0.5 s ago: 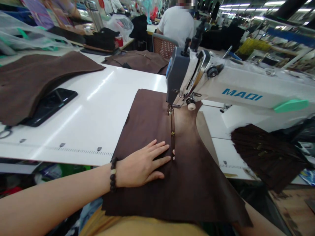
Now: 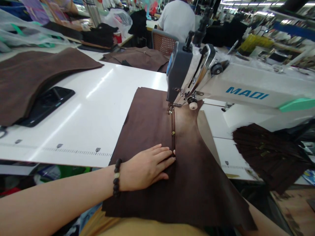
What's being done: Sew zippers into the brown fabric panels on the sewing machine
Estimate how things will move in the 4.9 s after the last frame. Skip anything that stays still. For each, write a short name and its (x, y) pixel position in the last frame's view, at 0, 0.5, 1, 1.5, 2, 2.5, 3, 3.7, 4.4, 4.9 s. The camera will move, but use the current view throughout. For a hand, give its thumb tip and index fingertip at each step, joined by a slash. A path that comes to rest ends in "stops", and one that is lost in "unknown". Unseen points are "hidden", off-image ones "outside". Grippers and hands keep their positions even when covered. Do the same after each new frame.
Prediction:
brown fabric panel with zipper: (170, 154) (169, 153) (170, 151) (168, 150) (167, 148) (167, 146) (168, 142) (170, 135) (168, 130) (168, 129)
left hand: (171, 178)/(176, 160) (170, 176)/(173, 161) (169, 175)/(173, 161) (170, 175)/(173, 161) (170, 176)/(173, 161) (170, 176)/(173, 160) (170, 170)/(173, 157) (169, 154)/(173, 145) (168, 141)/(172, 134) (167, 139)/(172, 132)

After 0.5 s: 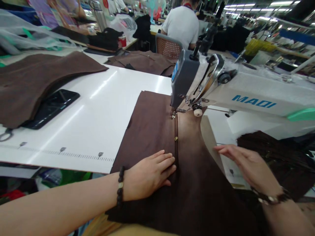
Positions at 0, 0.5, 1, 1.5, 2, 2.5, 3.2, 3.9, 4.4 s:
brown fabric panel with zipper: (172, 159) (173, 157) (171, 156) (170, 154) (170, 152) (171, 148) (173, 140) (171, 135) (171, 134)
left hand: (173, 184)/(176, 168) (172, 183)/(176, 168) (173, 183)/(177, 168) (174, 184)/(176, 168) (174, 184)/(176, 167) (174, 178)/(176, 164) (173, 161)/(176, 152) (171, 147)/(175, 140) (171, 144)/(175, 138)

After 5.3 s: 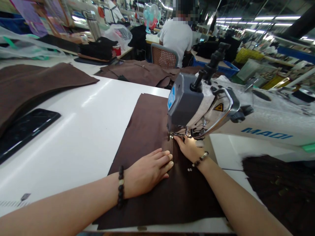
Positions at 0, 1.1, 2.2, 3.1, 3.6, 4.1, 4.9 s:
brown fabric panel with zipper: (167, 156) (169, 156) (169, 155) (166, 151) (167, 145) (166, 138) (164, 132)
left hand: (169, 175)/(174, 165) (169, 183)/(174, 167) (172, 190)/(175, 168) (171, 181)/(174, 163) (169, 174)/(174, 158) (170, 160)/(174, 148) (170, 152)/(171, 144)
right hand: (175, 135)/(173, 136) (181, 159)/(173, 150) (179, 158)/(172, 151) (179, 154)/(173, 147) (178, 149)/(174, 139) (177, 140)/(174, 137) (181, 140)/(175, 142)

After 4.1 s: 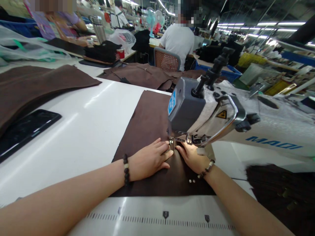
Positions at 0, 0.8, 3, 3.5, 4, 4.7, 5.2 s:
brown fabric panel with zipper: (166, 143) (165, 136) (200, 153) (200, 155) (206, 154) (206, 157) (202, 150)
left hand: (170, 166)/(174, 154) (170, 158)/(172, 149) (168, 153)/(170, 155) (170, 153)/(168, 154) (169, 143)/(172, 146) (172, 157)/(173, 150) (176, 148)/(175, 150)

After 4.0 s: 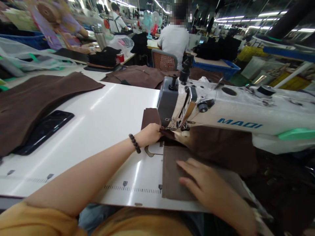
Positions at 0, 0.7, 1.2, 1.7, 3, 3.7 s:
brown fabric panel with zipper: (194, 140) (195, 143) (191, 137) (187, 144) (183, 149) (183, 146)
left hand: (163, 133)/(167, 136) (166, 144)/(167, 139) (168, 135)/(168, 137) (167, 145)/(165, 146) (167, 155)/(166, 138) (169, 155)/(164, 138)
right hand: (178, 174)/(174, 162) (167, 166)/(168, 143) (175, 148)/(167, 141) unknown

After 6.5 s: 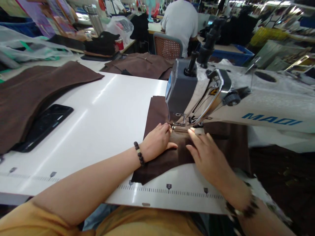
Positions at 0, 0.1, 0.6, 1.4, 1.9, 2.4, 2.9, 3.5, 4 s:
brown fabric panel with zipper: (187, 142) (187, 141) (188, 141) (187, 141) (187, 141) (196, 147) (181, 161) (180, 160) (183, 168)
left hand: (179, 147)/(171, 131) (179, 148)/(171, 131) (177, 147)/(171, 131) (177, 145)/(171, 129) (177, 143)/(171, 128) (166, 133)/(167, 132) (173, 155)/(175, 137) (172, 154)/(175, 136) (169, 178)/(168, 174)
right hand: (187, 146)/(186, 134) (182, 143)/(180, 132) (179, 142)/(177, 130) (179, 139)/(177, 129) (179, 138)/(178, 128) (195, 160)/(184, 146) (181, 146)/(176, 134) (180, 145)/(176, 133) (180, 151)/(170, 156)

